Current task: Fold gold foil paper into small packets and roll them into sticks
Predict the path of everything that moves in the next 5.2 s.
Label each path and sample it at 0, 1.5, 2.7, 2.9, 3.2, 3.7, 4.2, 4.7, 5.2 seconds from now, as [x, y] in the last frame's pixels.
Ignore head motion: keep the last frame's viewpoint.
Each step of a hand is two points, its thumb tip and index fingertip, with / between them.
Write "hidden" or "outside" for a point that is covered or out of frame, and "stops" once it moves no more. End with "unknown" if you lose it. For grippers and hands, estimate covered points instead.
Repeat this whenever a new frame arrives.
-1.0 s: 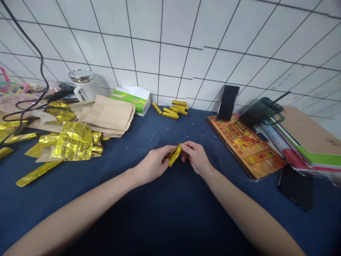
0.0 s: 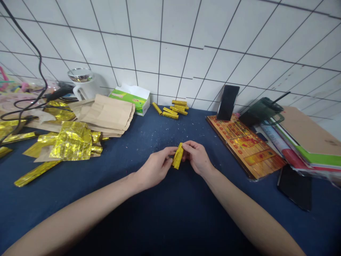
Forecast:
folded gold foil tube: [178, 156] [180, 159] [173, 145] [173, 145] [173, 149] [172, 152] [168, 160] [171, 160] [170, 163]
left hand: [171, 160]/[180, 149] [175, 155]/[170, 154] [165, 145]/[162, 148] [162, 141]/[160, 145] [169, 145]/[165, 142] [169, 149]/[172, 150] [171, 153]/[172, 154] [171, 156]/[176, 155] [169, 157]/[173, 157]
right hand: [182, 144]/[183, 148] [181, 147]/[179, 150] [180, 147]/[182, 147] [181, 147]/[183, 150] [180, 149]/[182, 151] [181, 148]/[181, 150] [176, 156]/[177, 157] [176, 154]/[177, 155] [173, 157]/[175, 159]

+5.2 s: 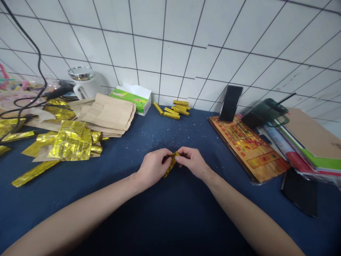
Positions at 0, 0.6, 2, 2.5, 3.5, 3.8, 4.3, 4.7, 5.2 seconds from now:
folded gold foil tube: [171, 164] [169, 164] [177, 158] [177, 155] [173, 149] [172, 149] [175, 151] [174, 153] [174, 154]
left hand: [170, 158]/[174, 158] [168, 157]/[171, 157] [167, 166]/[182, 151] [169, 165]/[179, 152] [167, 160]/[174, 147] [169, 160]/[174, 147] [170, 162]/[174, 146] [172, 165]/[173, 144] [174, 168]/[174, 145]
right hand: [175, 158]/[176, 160] [176, 157]/[175, 159] [181, 148]/[184, 153] [181, 147]/[183, 142] [172, 161]/[172, 142] [172, 160]/[171, 144] [176, 152]/[177, 138] [176, 152]/[174, 142] [175, 155]/[172, 144]

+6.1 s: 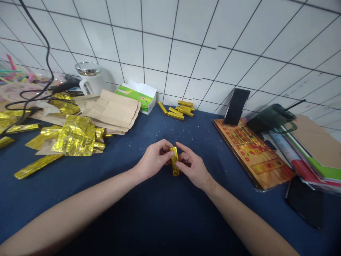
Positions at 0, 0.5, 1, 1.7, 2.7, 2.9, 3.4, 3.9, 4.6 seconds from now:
folded gold foil tube: [175, 161] [172, 165] [172, 170] [171, 174] [177, 154] [177, 155] [176, 156] stops
left hand: [175, 153]/[173, 151] [174, 154]/[172, 156] [173, 157]/[173, 156] [171, 160]/[176, 159] [173, 158]/[179, 150] [174, 157]/[179, 151] [173, 158]/[179, 151] [175, 160]/[180, 148] [179, 161]/[182, 153]
right hand: [177, 164]/[175, 145] [175, 167]/[171, 149] [176, 160]/[173, 155] [176, 162]/[174, 164] [180, 155]/[176, 159] [178, 155]/[178, 157] [178, 156]/[178, 160] [183, 152]/[181, 152] [183, 155]/[180, 152]

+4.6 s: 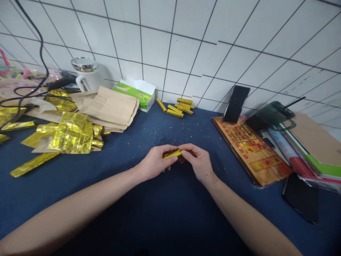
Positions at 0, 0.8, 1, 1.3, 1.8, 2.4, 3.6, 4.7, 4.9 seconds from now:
left hand: [178, 158]/[181, 150] [178, 153]/[178, 148] [176, 152]/[176, 148] [176, 151]/[176, 146] [177, 152]/[175, 144] [179, 154]/[178, 149] [176, 149]/[174, 145] [177, 151]/[175, 151] [174, 146]/[171, 147]

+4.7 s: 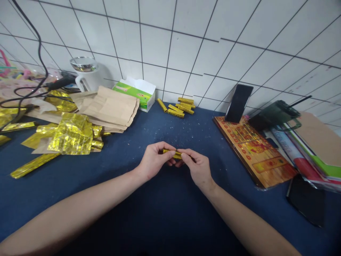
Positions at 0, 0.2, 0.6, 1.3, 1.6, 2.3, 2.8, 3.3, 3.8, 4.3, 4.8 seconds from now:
folded gold foil tube: [174, 154] [174, 151] [174, 147] [176, 153] [174, 155] [174, 151] [173, 153] [173, 153] [171, 146] [175, 147] [176, 148]
left hand: [177, 152]/[175, 152] [174, 147]/[172, 148] [169, 140]/[168, 142] [176, 153]/[175, 151] [177, 154]/[175, 154] [177, 154]/[176, 147] [177, 154]/[177, 154] [175, 149]/[174, 150] [172, 147]/[171, 142] [173, 145]/[170, 141] [174, 147]/[165, 138]
right hand: [182, 154]/[177, 151] [184, 152]/[180, 150] [191, 149]/[187, 141] [181, 157]/[178, 151] [180, 157]/[176, 155] [181, 155]/[179, 149] [181, 155]/[178, 152] [181, 155]/[177, 152] [185, 149]/[182, 144] [182, 151]/[181, 145] [180, 154]/[177, 148]

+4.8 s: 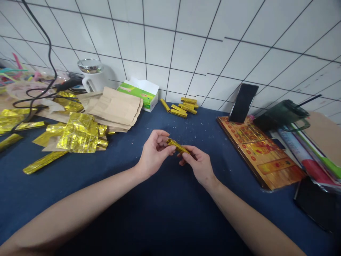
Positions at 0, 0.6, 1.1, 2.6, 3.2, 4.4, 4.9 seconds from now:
folded gold foil tube: [179, 147] [175, 143] [178, 145] [183, 147] [181, 150] [196, 144] [197, 118]
left hand: [177, 146]/[168, 137] [170, 136]/[164, 138] [172, 141]/[169, 145] [174, 142]/[171, 141] [181, 155]/[179, 149] [184, 161]/[179, 147] [184, 160]/[181, 148]
right hand: [183, 153]/[180, 148] [183, 156]/[185, 155] [188, 150]/[189, 154] [186, 151]/[185, 145] [180, 157]/[179, 149] [186, 154]/[185, 153] [193, 121]/[193, 119]

